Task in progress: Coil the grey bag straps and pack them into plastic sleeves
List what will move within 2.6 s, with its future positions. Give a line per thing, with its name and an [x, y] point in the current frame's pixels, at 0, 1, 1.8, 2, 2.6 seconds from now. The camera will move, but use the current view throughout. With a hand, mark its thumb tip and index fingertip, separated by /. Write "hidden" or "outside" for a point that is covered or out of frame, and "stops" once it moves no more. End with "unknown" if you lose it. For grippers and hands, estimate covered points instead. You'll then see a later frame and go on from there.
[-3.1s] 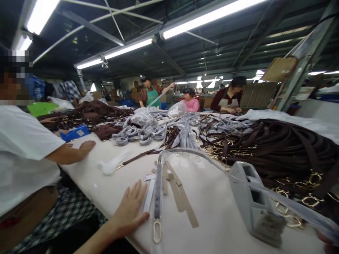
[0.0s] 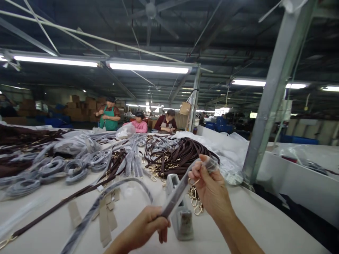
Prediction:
grey bag strap in clear plastic sleeve: [167, 210] [176, 208] [172, 217] [203, 201] [179, 223]
right hand: [202, 165]/[202, 157] [190, 188]/[177, 181] unknown

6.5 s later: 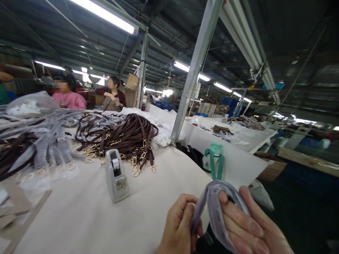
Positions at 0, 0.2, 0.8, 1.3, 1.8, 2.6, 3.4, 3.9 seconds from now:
grey bag strap in clear plastic sleeve: [218, 208] [213, 199] [197, 199] outside [194, 219] [152, 220] [135, 237] [106, 216]
left hand: [191, 197]/[200, 205] [203, 214]/[204, 216] [186, 236]/[196, 249] [158, 246]/[161, 250] [165, 216]/[171, 227] [160, 246]/[169, 237] outside [98, 236]/[102, 218]
right hand: [238, 191]/[221, 205] [236, 186]/[210, 186] [193, 203]/[186, 193] unknown

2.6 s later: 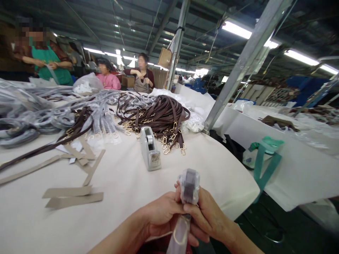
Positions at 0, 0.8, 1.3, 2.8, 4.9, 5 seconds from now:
grey bag strap in clear plastic sleeve: [188, 194] [172, 202] [148, 178] [105, 167] [16, 196] [22, 194]
left hand: [196, 218]/[204, 214] [167, 223]/[178, 218] [143, 191]/[144, 179] [94, 176]/[108, 166] outside/[16, 198] outside/[21, 198]
right hand: [184, 205]/[176, 194] [175, 238]/[155, 204] [146, 185]/[138, 172] [113, 180]/[103, 168] unknown

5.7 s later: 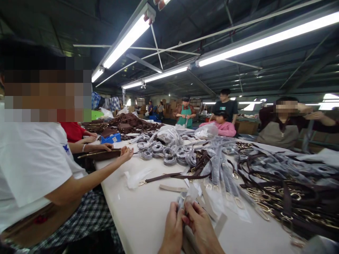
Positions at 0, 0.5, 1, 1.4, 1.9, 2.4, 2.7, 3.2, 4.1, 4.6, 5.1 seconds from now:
left hand: [183, 208]/[183, 213] [188, 211]/[187, 213] [187, 209]/[186, 212] [190, 212]/[188, 214] [189, 211]/[185, 197] [187, 210]/[184, 196] [187, 208]/[187, 205] [187, 205]/[187, 207] [188, 207]/[189, 207] [186, 208]/[188, 202] [182, 203]/[180, 197]
right hand: [186, 202]/[184, 202] [189, 201]/[187, 203] [191, 198]/[187, 204] [187, 201]/[190, 210] [186, 203]/[188, 211] [185, 207]/[185, 212] [185, 205]/[184, 212] [186, 207]/[184, 199] [186, 206]/[186, 215] [186, 208]/[189, 221] [183, 219]/[181, 210]

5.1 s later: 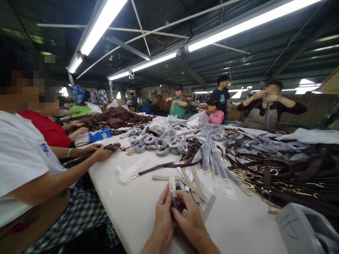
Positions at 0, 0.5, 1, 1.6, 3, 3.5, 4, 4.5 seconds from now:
grey bag strap in clear plastic sleeve: [176, 193] [178, 192] [181, 191] [187, 180] [196, 178] [198, 177] [200, 180] [197, 181]
left hand: [173, 192]/[172, 186] [177, 195]/[177, 190] [181, 196]/[183, 196] [182, 175]/[181, 173] [192, 180]/[189, 185] [195, 186]/[191, 185] [197, 183]/[193, 182] [193, 185]/[190, 189]
right hand: [175, 206]/[173, 198] [176, 204]/[180, 195] [180, 201]/[181, 188] [190, 193]/[187, 187] [202, 193]/[197, 191] [202, 192]/[200, 185] [203, 193]/[199, 196] [202, 194]/[199, 189]

